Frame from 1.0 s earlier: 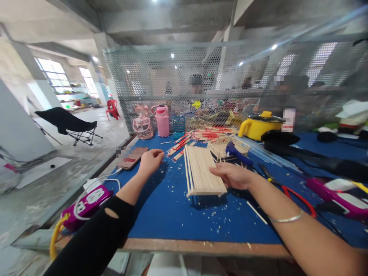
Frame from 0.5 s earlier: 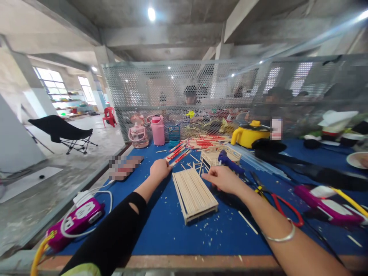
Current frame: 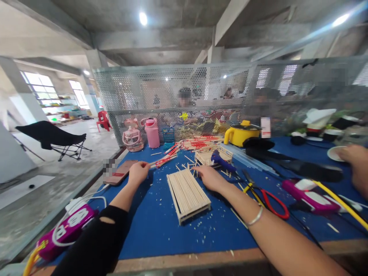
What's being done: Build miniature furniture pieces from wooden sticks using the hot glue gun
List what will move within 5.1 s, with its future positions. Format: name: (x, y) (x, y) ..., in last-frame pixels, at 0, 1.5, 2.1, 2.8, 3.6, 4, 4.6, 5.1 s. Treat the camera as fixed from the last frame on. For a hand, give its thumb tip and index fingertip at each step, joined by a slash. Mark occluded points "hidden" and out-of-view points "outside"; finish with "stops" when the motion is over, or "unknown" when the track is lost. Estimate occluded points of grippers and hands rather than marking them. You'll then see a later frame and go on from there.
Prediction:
wooden stick furniture panel: (188, 195) (188, 195) (188, 195) (187, 195) (185, 178) stops
long wooden stick: hidden (185, 206) (177, 208) (177, 207) (207, 196) (207, 196) (207, 196) hidden
left hand: (148, 164)/(148, 165) (167, 175)/(170, 177) (169, 177)/(171, 179) (169, 175)/(169, 177) (175, 178)/(174, 176) (179, 195)/(180, 189) (182, 197)/(180, 191) (181, 193)/(181, 190)
right hand: (202, 171)/(195, 170) (190, 225)/(200, 223) (179, 228)/(190, 224) (182, 225)/(191, 225) (192, 175)/(194, 171) (191, 183)/(194, 174) stops

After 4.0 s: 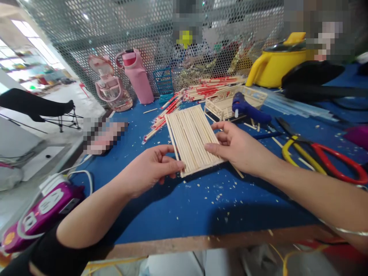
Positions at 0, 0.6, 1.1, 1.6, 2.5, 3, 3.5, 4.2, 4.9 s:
wooden stick furniture panel: (194, 140) (195, 141) (196, 138) (193, 139) (193, 139) (193, 139) (193, 137) (192, 140) (170, 111)
left hand: (188, 165)/(187, 154) (192, 168)/(188, 157) (191, 162)/(189, 156) (176, 140)/(182, 142) (155, 111)/(155, 113) (148, 119)/(148, 119) (160, 116)/(161, 116) (162, 123)/(150, 101) (135, 116)/(135, 112)
right hand: (205, 144)/(208, 131) (206, 147)/(210, 132) (208, 144)/(211, 128) (206, 147)/(203, 131) (206, 147)/(203, 136) (205, 147)/(202, 135) (204, 148)/(202, 137) (204, 156)/(208, 152) (207, 146)/(210, 137)

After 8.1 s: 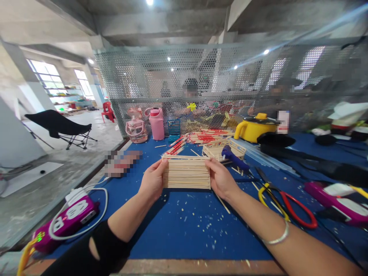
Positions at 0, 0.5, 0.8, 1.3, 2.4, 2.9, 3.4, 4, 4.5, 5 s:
wooden stick furniture panel: (186, 172) (187, 173) (187, 173) (176, 162) (189, 176) stops
long wooden stick: (221, 201) (221, 201) (221, 201) (221, 201) (220, 171) (215, 169) stops
left hand: (169, 159)/(172, 158) (169, 160)/(173, 159) (172, 173)/(172, 169) (163, 162)/(163, 161) (170, 179)/(170, 176) (156, 175)/(153, 179) (156, 168)/(153, 177) (157, 168)/(158, 165) (163, 167)/(163, 156) (168, 173)/(163, 169)
right hand: (204, 160)/(206, 162) (204, 161)/(205, 161) (203, 162)/(203, 161) (221, 152)/(222, 153) (215, 194)/(219, 188) (210, 187)/(209, 189) stops

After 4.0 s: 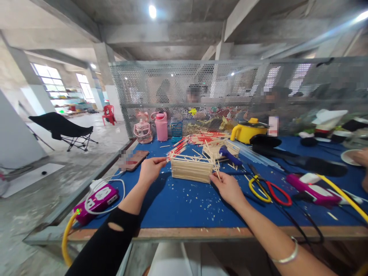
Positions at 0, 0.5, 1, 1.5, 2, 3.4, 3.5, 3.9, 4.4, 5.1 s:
wooden stick furniture panel: (191, 169) (192, 169) (193, 169) (192, 172) (191, 175) (191, 178) (192, 179) (191, 180) (177, 174) (177, 174)
long wooden stick: (213, 160) (213, 160) (212, 161) hidden hidden (190, 159) (192, 159) (193, 159) (213, 155) (211, 214)
left hand: (166, 162)/(166, 161) (172, 160)/(171, 153) (176, 165)/(172, 163) (178, 164)/(175, 164) (175, 166)/(173, 167) (173, 164)/(175, 165) (173, 165)/(175, 165) (173, 166)/(173, 166) (161, 157)/(155, 168) (225, 207)/(225, 216)

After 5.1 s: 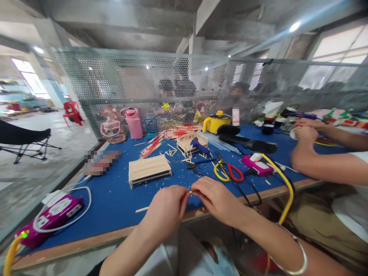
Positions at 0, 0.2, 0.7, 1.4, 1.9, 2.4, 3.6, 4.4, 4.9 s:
long wooden stick: (167, 201) (166, 194) (168, 198) (186, 215) (165, 184) (167, 189) (167, 194) (165, 172) (173, 145)
blue-handled cutting pliers: (200, 168) (200, 168) (203, 157) (198, 178) (190, 185) (190, 189) (199, 172) (205, 164) (205, 164)
left hand: (188, 192)/(190, 200) (179, 188)/(182, 198) (175, 186)/(181, 193) (193, 206)/(200, 221) (169, 177)/(174, 186) (173, 183)/(176, 198) (173, 185)/(178, 183) (166, 167)/(173, 164) (135, 156)/(132, 162)
right hand: (197, 191)/(192, 187) (202, 172)/(202, 166) (208, 160)/(210, 165) (197, 203)/(180, 176) (203, 204)/(187, 179) (195, 200)/(185, 183) (204, 177)/(205, 166) (176, 177)/(171, 171) (175, 149)/(174, 150)

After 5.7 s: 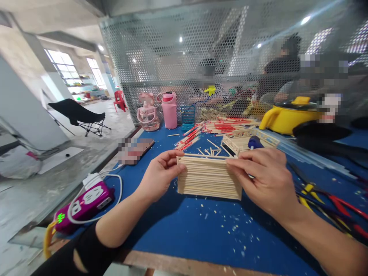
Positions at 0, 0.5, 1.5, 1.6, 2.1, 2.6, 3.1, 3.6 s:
wooden stick furniture panel: (209, 177) (208, 176) (203, 175) (203, 176) (205, 179) (206, 178) (205, 176) (205, 184)
long wooden stick: (207, 159) (206, 159) (204, 158) (204, 158) (221, 161) (226, 160) stops
left hand: (186, 165)/(183, 155) (184, 158)/(182, 156) (181, 158)/(179, 155) (182, 158)/(179, 155) (225, 160)/(225, 163) (228, 162)/(222, 166) (224, 161)/(228, 160) (229, 163)/(231, 157)
right hand: (233, 165)/(228, 163) (232, 164)/(228, 157) (231, 161)/(231, 160) (231, 161)/(230, 159) (231, 162)/(230, 158) (233, 162)/(232, 159) (233, 166)/(232, 155) (234, 162)/(233, 155)

